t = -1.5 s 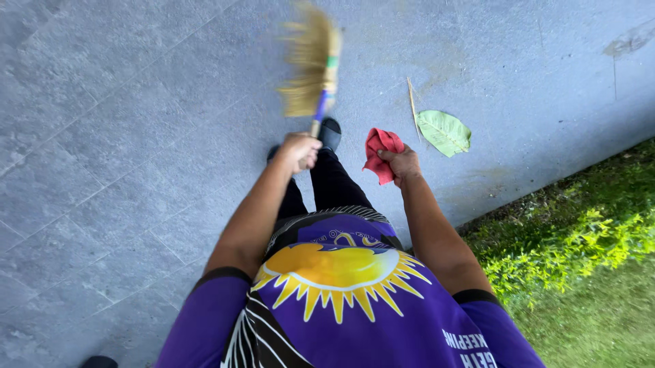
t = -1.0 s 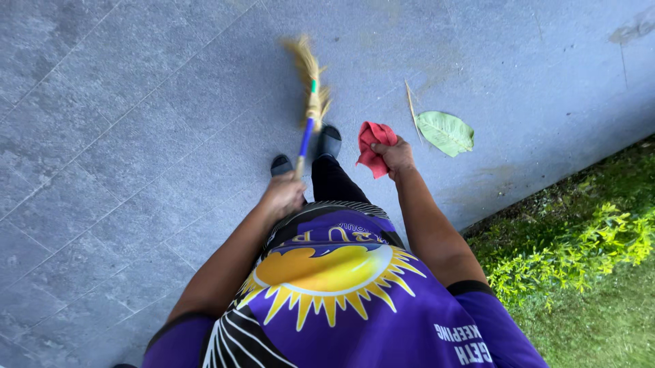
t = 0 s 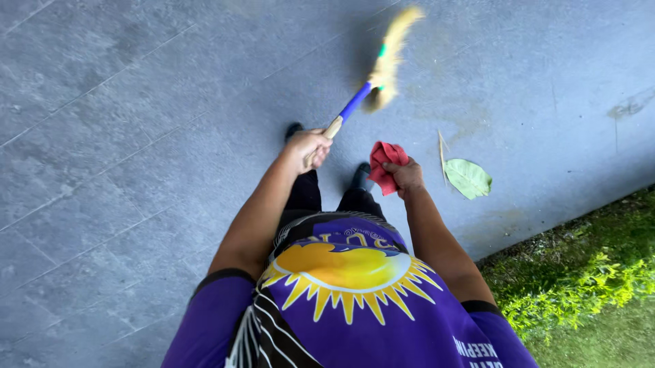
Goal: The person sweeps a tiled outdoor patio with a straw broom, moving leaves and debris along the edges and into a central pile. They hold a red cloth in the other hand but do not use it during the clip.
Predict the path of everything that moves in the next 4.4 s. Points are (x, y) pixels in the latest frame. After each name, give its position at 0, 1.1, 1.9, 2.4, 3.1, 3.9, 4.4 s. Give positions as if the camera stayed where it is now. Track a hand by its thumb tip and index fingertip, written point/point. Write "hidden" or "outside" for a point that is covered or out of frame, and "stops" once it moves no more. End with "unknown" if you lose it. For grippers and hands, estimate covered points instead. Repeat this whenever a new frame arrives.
straw broom with blue handle: (372, 82) outside outside outside outside outside outside
red cloth: (386, 166) (372, 64) (363, 5) outside outside outside outside
left hand: (329, 143)/(331, 139) (242, 75)/(238, 64) outside outside outside outside outside
right hand: (382, 164)/(390, 153) (371, 61)/(378, 50) outside outside outside outside outside

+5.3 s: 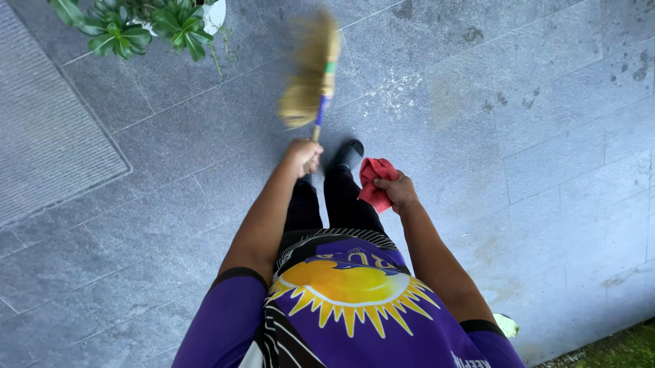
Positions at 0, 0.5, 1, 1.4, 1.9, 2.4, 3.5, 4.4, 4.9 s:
straw broom with blue handle: (324, 88) (277, 116) outside outside (489, 16) (456, 86) (527, 9) outside outside
red cloth: (376, 183) (389, 147) (403, 118) (408, 128) (415, 126) (468, 162) (498, 155) (558, 62) (577, 40)
left hand: (318, 150)/(315, 149) (299, 185)/(294, 179) (294, 79)/(288, 77) (298, 17)/outside (413, 57)/(419, 54) (430, 110)/(424, 115) (458, 68)/(445, 48) outside outside
right hand: (374, 181)/(379, 170) (389, 146)/(392, 137) (404, 117)/(408, 109) (409, 123)/(415, 122) (418, 123)/(423, 119) (473, 160)/(474, 159) (505, 151)/(503, 151) (566, 57)/(564, 58) (585, 33)/(581, 36)

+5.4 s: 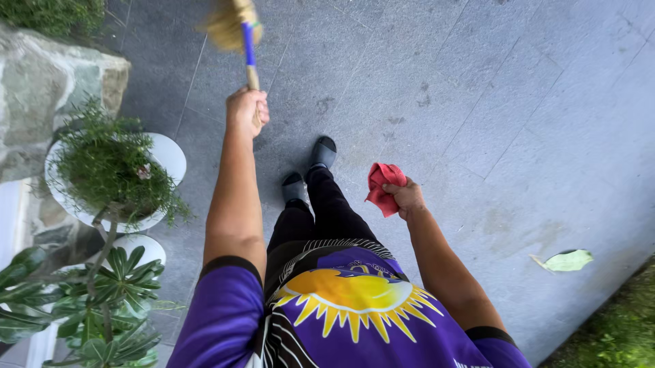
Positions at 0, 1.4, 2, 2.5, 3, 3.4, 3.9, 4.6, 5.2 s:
straw broom with blue handle: (246, 20) (353, 97) (109, 68) outside outside outside outside outside outside
red cloth: (385, 187) (383, 156) (332, 104) (332, 71) (356, 30) (389, 14) outside outside outside
left hand: (264, 95)/(261, 92) (333, 162)/(332, 156) (137, 103)/(136, 111) outside (224, 39)/(214, 39) outside outside outside outside
right hand: (384, 185)/(389, 175) (383, 154)/(388, 143) (330, 102)/(338, 92) (331, 66)/(340, 61) (357, 23)/(365, 17) (390, 7)/(398, 4) outside outside outside

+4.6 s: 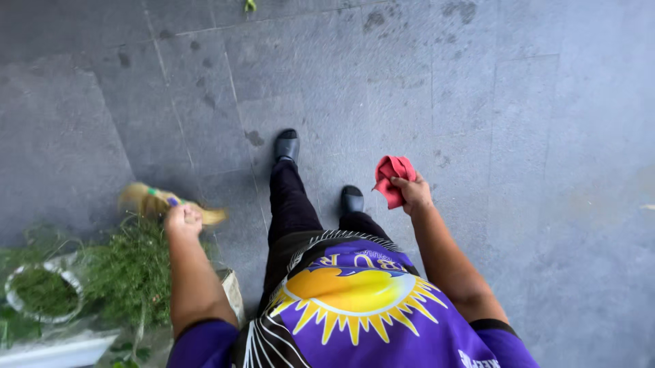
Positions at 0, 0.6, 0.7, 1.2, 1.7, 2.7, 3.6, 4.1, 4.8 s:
straw broom with blue handle: (168, 200) outside outside (356, 114) (164, 52) outside (392, 46) (382, 153) (411, 241)
red cloth: (393, 179) (353, 158) (368, 170) (359, 198) (356, 183) (342, 78) (342, 138) (318, 207) (314, 265)
left hand: (184, 198)/(181, 201) (281, 50)/(281, 29) (260, 87)/(256, 59) (299, 159)/(301, 151) (190, 102)/(185, 101) (271, 12)/(265, 7) (331, 51)/(339, 30) (308, 105)/(318, 102) (340, 206)/(339, 202)
right hand: (393, 178)/(399, 169) (352, 155)/(361, 146) (367, 167)/(377, 162) (360, 197)/(366, 190) (357, 181)/(364, 179) (346, 74)/(356, 75) (343, 138)/(354, 142) (323, 207)/(328, 214) (318, 268)/(323, 271)

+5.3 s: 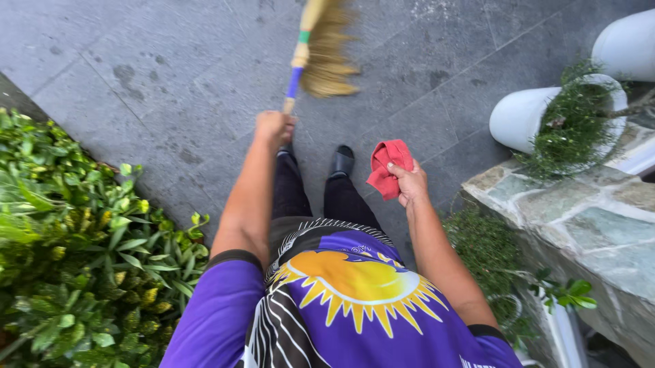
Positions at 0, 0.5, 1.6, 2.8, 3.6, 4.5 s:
straw broom with blue handle: (300, 60) (141, 80) (397, 40) outside outside outside
red cloth: (389, 168) (338, 129) (445, 111) (420, 63) outside outside
left hand: (290, 119)/(289, 122) (178, 184)/(176, 175) (340, 92)/(336, 92) (279, 52)/(268, 41) outside outside
right hand: (389, 164)/(397, 154) (337, 125)/(346, 113) (448, 107)/(455, 100) (422, 58)/(432, 53) outside outside

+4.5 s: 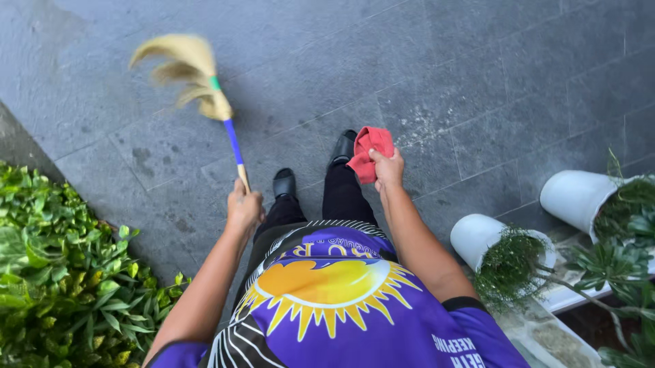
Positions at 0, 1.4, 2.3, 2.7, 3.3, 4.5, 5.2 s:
straw broom with blue handle: (224, 112) (409, 3) (233, 3) outside outside outside outside
red cloth: (370, 152) (423, 91) outside outside outside outside outside
left hand: (259, 193)/(247, 180) (375, 52)/(375, 53) (200, 92)/(189, 83) (240, 49)/(220, 40) outside outside outside
right hand: (371, 149)/(382, 141) (423, 85)/(434, 78) outside outside outside outside outside

